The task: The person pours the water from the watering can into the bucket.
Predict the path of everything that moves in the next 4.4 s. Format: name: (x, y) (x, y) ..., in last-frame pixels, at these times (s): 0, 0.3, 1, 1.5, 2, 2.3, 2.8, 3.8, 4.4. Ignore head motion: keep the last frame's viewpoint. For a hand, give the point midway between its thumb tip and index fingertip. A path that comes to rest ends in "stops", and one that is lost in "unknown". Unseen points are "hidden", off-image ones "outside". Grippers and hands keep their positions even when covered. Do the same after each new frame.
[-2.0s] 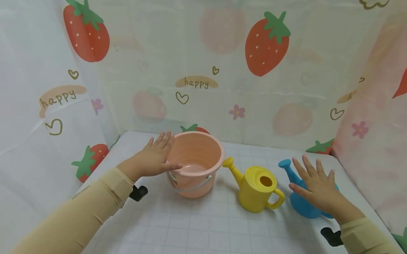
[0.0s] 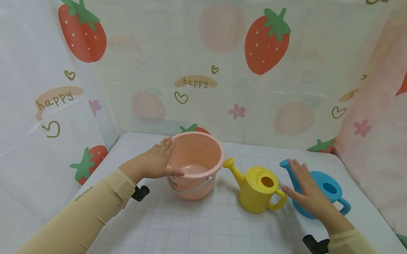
right hand: (276, 169) (273, 172) (270, 177) (268, 183) (268, 189) (267, 189) (267, 190) (269, 189) (275, 184)

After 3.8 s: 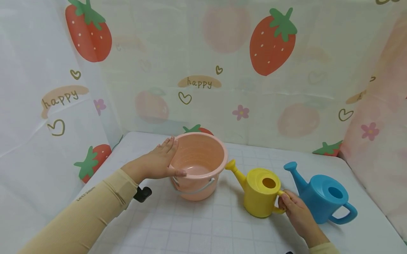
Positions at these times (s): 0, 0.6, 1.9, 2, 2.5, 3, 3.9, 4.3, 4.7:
yellow watering can: (261, 193) (267, 189) (276, 168) (275, 166) (272, 158) (270, 155) (264, 151) stops
right hand: (273, 192) (279, 187) (289, 167) (289, 165) (287, 156) (286, 152) (280, 144) (280, 143) (278, 141)

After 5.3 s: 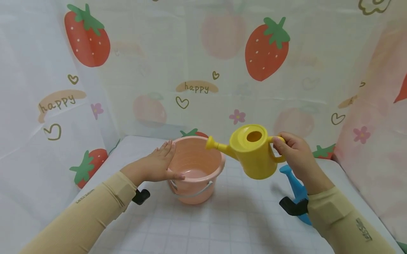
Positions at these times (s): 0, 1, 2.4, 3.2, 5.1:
right hand: (265, 141) (257, 138) (252, 139) stops

